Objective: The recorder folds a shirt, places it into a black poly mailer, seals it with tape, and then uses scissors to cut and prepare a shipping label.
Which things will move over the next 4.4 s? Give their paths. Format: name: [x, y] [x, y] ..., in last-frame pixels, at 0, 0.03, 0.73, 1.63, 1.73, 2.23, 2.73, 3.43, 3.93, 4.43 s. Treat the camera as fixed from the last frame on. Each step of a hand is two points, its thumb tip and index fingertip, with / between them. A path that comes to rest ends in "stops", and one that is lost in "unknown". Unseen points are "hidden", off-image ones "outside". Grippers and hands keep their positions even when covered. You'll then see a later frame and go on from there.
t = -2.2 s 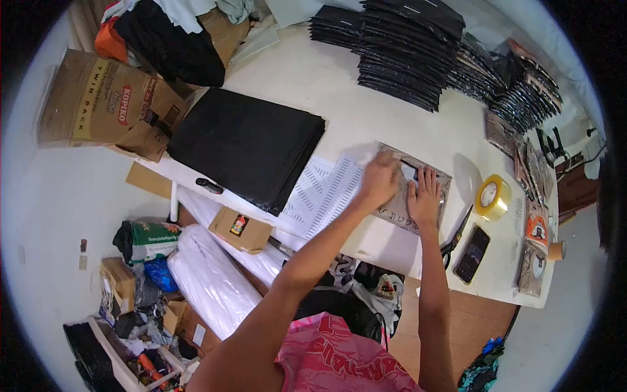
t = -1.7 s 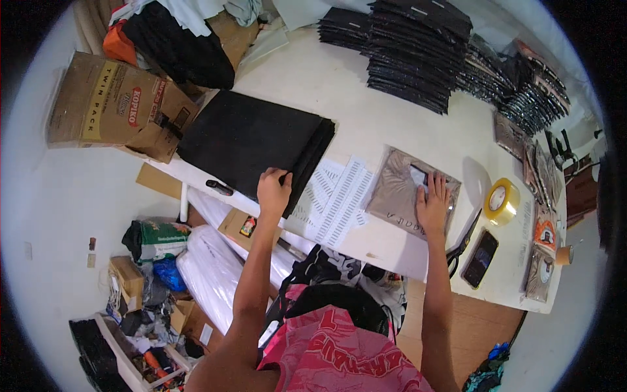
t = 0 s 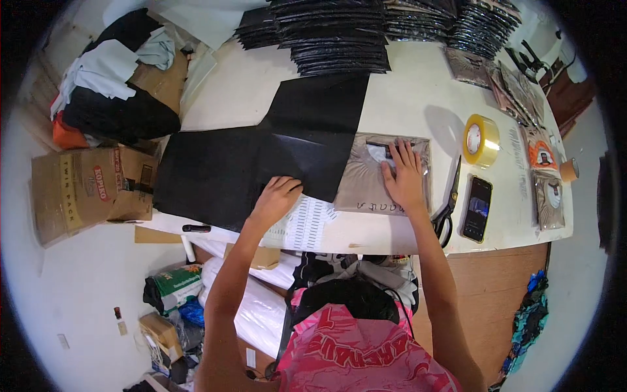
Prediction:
folded taupe shirt in clear plastic: [382, 174] [382, 174] [387, 188] [415, 216] [414, 223] [419, 228] [413, 224] [418, 212] stops
black poly mailer: [312, 135] [311, 135] [326, 112] [343, 124] [353, 126] [379, 139] [379, 147] [387, 151] stops
left hand: [296, 195]/[300, 186] [296, 195]/[300, 186] [312, 139]/[306, 133] [361, 150]/[363, 141] [374, 153]/[378, 143] [387, 163]/[395, 151] [364, 195]/[373, 173] [370, 186]/[371, 168] [379, 200]/[384, 174] [386, 211]/[396, 187]
right hand: [386, 164]/[393, 144] [385, 164]/[393, 143] [402, 165]/[409, 151] [436, 236]/[436, 222] [435, 239]/[436, 225] [429, 240]/[426, 232] [421, 230]/[419, 222] [410, 218]/[409, 209] [394, 219]/[391, 208] [393, 213]/[385, 203]

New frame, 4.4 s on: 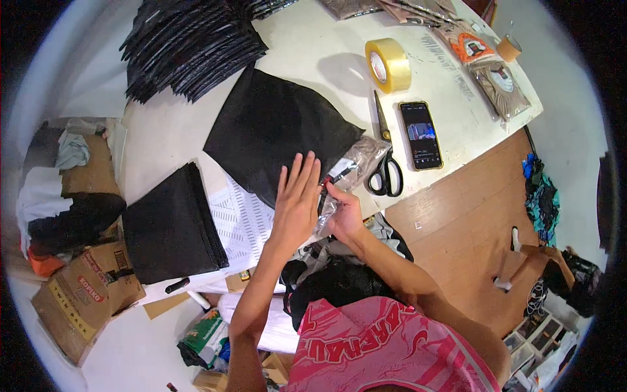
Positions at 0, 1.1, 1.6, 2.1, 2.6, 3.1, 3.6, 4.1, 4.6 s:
folded taupe shirt in clear plastic: [348, 169] [361, 152] [352, 145] [340, 164] [332, 170] [332, 177] [289, 192] [279, 195] [279, 179]
black poly mailer: [277, 134] [279, 131] [272, 127] [277, 116] [283, 123] [289, 121] [280, 123] [283, 127] [294, 121]
left hand: [318, 189]/[315, 161] [343, 169]/[341, 140] [334, 160]/[333, 137] [301, 172]/[297, 155] [270, 184]/[261, 178] [307, 205]/[288, 177] [325, 188]/[325, 170] [323, 187]/[319, 179] [295, 187]/[298, 177]
right hand: [330, 185]/[318, 180] [336, 174]/[315, 168] [327, 166]/[309, 160] [317, 188]/[304, 189] [352, 115]/[354, 109] [363, 129]/[363, 124] [342, 142]/[342, 139] [352, 158]/[349, 159] [351, 152]/[350, 150]

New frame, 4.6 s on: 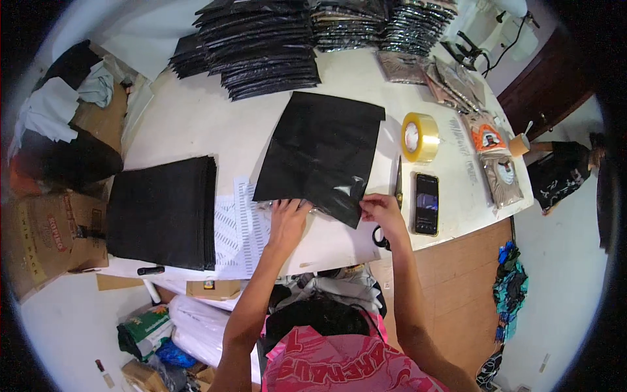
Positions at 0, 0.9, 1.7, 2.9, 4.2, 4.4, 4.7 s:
black poly mailer: [321, 157] [324, 153] [325, 181] [337, 167] [317, 147] stops
left hand: [301, 217]/[307, 209] [265, 172]/[263, 174] [266, 218]/[266, 221] [135, 88]/[143, 69] [311, 175]/[306, 154] [310, 176]/[303, 154] [308, 172]/[296, 150]
right hand: [362, 201]/[361, 199] [367, 191]/[367, 191] [382, 212]/[382, 215] [511, 138]/[497, 118] [319, 177]/[322, 153] [318, 177]/[325, 151] [321, 171]/[340, 145]

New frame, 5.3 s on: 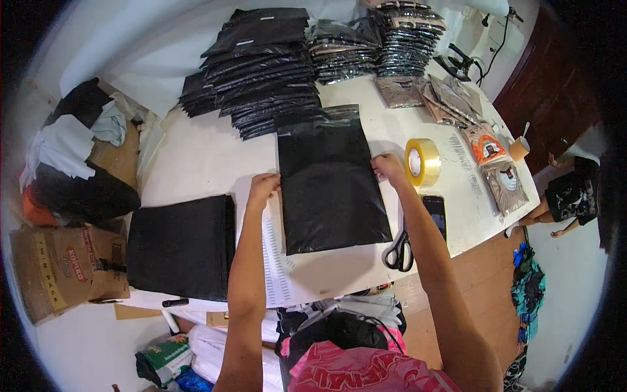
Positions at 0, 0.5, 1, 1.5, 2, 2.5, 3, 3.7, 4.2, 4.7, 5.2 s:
black poly mailer: [329, 180] [325, 182] [325, 184] [324, 189] [329, 199] [330, 198] [332, 200] [329, 209] [330, 213] stops
left hand: [277, 175]/[276, 176] [275, 180]/[275, 182] [275, 180]/[274, 181] [271, 174]/[272, 176] [275, 185]/[278, 187] [277, 173]/[275, 176] [287, 177]/[280, 186] [271, 218]/[277, 217] [279, 224]/[280, 217] [270, 204]/[265, 193] [268, 206]/[266, 201]
right hand: [373, 161]/[367, 161] [374, 165]/[370, 162] [367, 170]/[369, 167] [366, 168]/[366, 165] [371, 172]/[372, 169] [376, 172]/[378, 174] [374, 176]/[373, 176] [383, 203]/[382, 199] [388, 201]/[382, 200] [384, 189]/[383, 178] [387, 186]/[386, 180]

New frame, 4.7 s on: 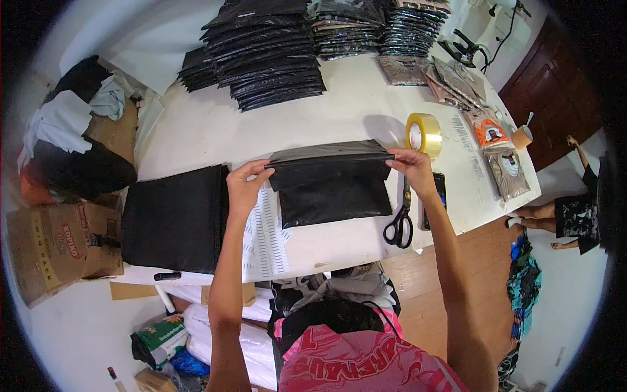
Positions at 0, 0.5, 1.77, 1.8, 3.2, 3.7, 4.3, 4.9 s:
left hand: [272, 173]/[268, 162] [270, 175]/[268, 169] [279, 209]/[281, 213] [280, 210]/[282, 215] [293, 216]/[291, 214] [333, 230]/[312, 207] [313, 237]/[294, 221] [322, 176]/[310, 159]
right hand: [389, 164]/[388, 153] [391, 162]/[390, 155] [387, 186]/[388, 191] [386, 186]/[388, 191] [339, 232]/[340, 200] [348, 232]/[348, 201] [372, 218]/[382, 200] [333, 175]/[337, 156]

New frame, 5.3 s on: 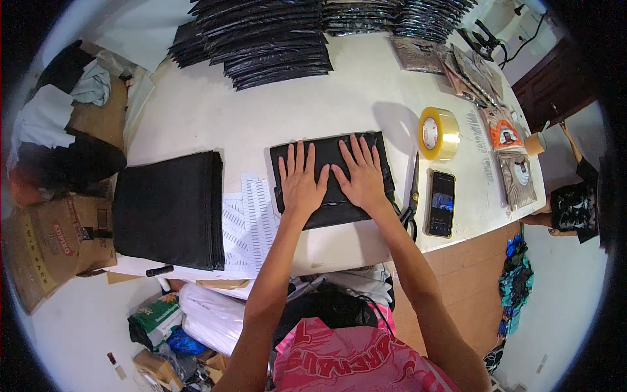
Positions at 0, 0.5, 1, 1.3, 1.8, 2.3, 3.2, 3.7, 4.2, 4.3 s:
roll of clear yellowish packing tape: [438, 133] [438, 133] [438, 133] [438, 135] [437, 132] [356, 229] [325, 258] stops
black-handled scissors: [412, 204] [412, 204] [412, 204] [412, 204] [412, 204] [412, 204] [412, 204] [410, 210] [419, 229] [408, 231]
left hand: [325, 167]/[310, 145] [324, 170]/[308, 148] [295, 215]/[283, 198] [309, 218]/[301, 202] [319, 224]/[313, 208] [344, 270]/[330, 231] [291, 284]/[280, 268] [281, 261]/[261, 255] [265, 283]/[253, 277] [261, 279]/[250, 273]
right hand: [336, 167]/[344, 142] [337, 168]/[348, 143] [430, 178]/[445, 165] [446, 156]/[452, 147] [459, 125]/[438, 124] [407, 206]/[368, 212] [404, 233]/[411, 226] [404, 229]/[416, 225] [419, 254]/[422, 249] [410, 266]/[416, 260]

